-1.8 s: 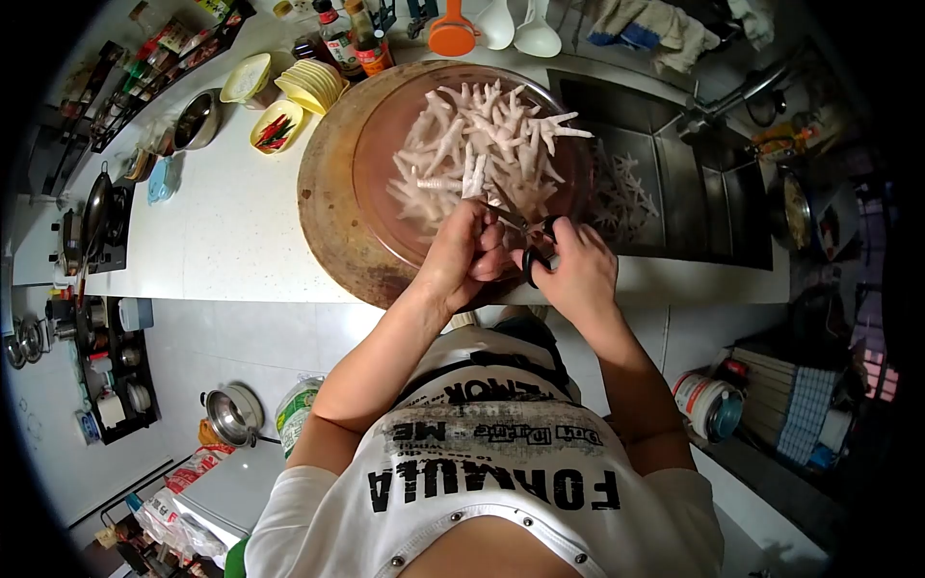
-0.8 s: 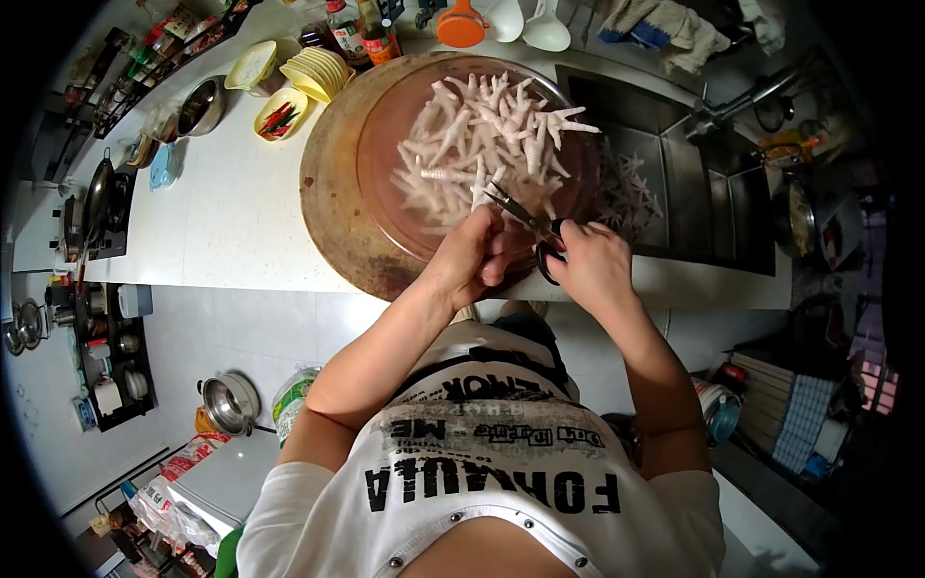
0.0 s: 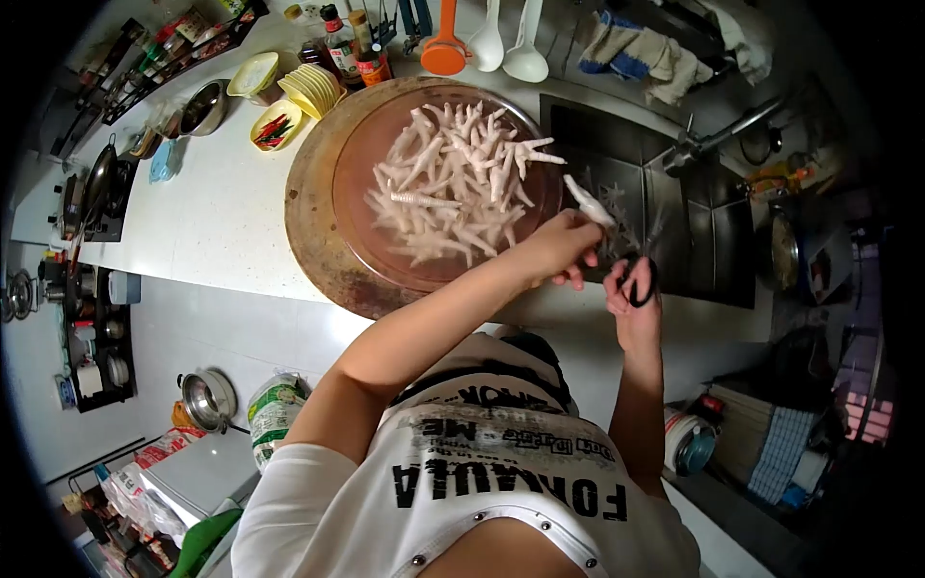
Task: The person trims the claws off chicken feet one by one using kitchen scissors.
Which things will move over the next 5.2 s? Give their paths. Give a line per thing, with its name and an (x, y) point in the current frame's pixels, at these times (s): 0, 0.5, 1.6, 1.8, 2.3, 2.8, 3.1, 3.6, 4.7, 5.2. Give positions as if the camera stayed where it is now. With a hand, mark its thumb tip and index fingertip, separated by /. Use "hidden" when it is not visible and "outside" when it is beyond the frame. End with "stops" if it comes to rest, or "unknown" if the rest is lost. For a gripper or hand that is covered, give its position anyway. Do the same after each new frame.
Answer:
black-handled kitchen scissors: (642, 256) (676, 256) (501, 218) (502, 214) (505, 229) (523, 229) (518, 219) (513, 226) (525, 224) (522, 233)
raw chicken foot: hidden hidden (474, 200) (481, 200) (478, 213) (461, 204) (474, 208) (477, 220) (491, 209) (478, 208)
left hand: (600, 232)/(594, 232) (429, 209)/(430, 189) (482, 204)/(477, 194) (486, 204)/(479, 193) (484, 219)/(482, 207) (473, 193)/(472, 202) (490, 203)/(492, 201) (486, 224)/(486, 204) (507, 216)/(512, 220) (500, 213)/(498, 211)
right hand: (646, 258)/(618, 271) (676, 261)/(654, 276) (504, 252)/(527, 247) (501, 252)/(524, 246) (516, 265)/(535, 262) (508, 256)/(530, 267) (509, 255)/(536, 252) (519, 262)/(543, 261) (517, 256)/(544, 264) (523, 265)/(550, 263)

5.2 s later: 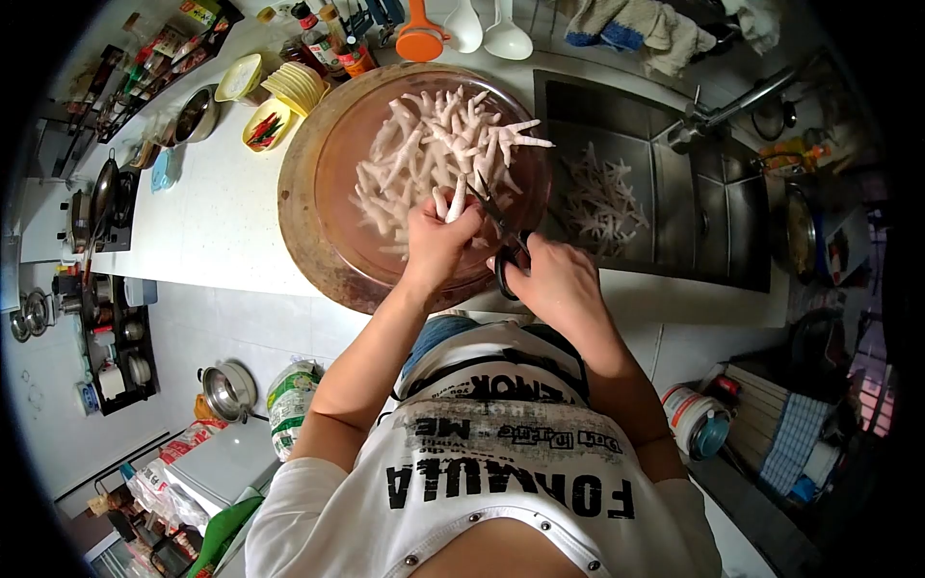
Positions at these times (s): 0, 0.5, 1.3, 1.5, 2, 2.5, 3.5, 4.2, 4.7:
black-handled kitchen scissors: (503, 227) (518, 208) (506, 230) (512, 234) (511, 237) (515, 239) (630, 226) (565, 216) (466, 194)
raw chicken foot: (454, 204) (457, 225) (465, 219) (464, 219) (467, 221) (464, 214) hidden hidden hidden
left hand: (477, 208)/(475, 206) (453, 191)/(469, 193) (468, 217)/(483, 217) (472, 218)/(483, 213) (482, 224)/(486, 225) (476, 213)/(482, 203) (543, 244)/(537, 216) (388, 159)/(411, 136) (377, 196)/(368, 168)
right hand: (504, 262)/(535, 258) (500, 237)/(506, 242) (496, 272)/(532, 264) (502, 274)/(539, 263) (508, 276)/(542, 262) (517, 274)/(542, 275) (612, 242)/(610, 260) (555, 246)/(565, 256) (452, 223)/(465, 232)

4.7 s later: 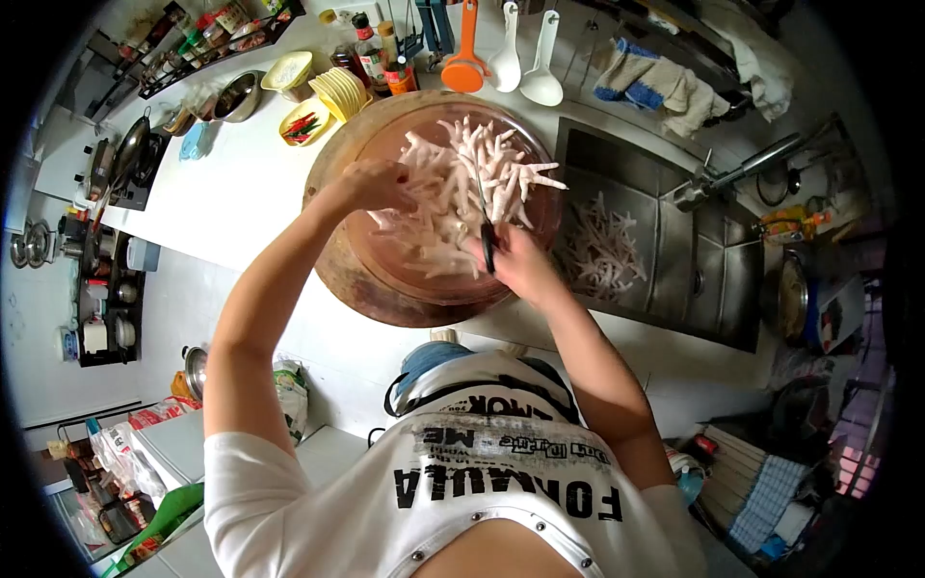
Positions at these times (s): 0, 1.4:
raw chicken foot: (409, 168) (432, 202)
left hand: (401, 208)/(397, 181) (445, 206)/(446, 202)
right hand: (470, 241)/(479, 251) (484, 248)/(506, 248)

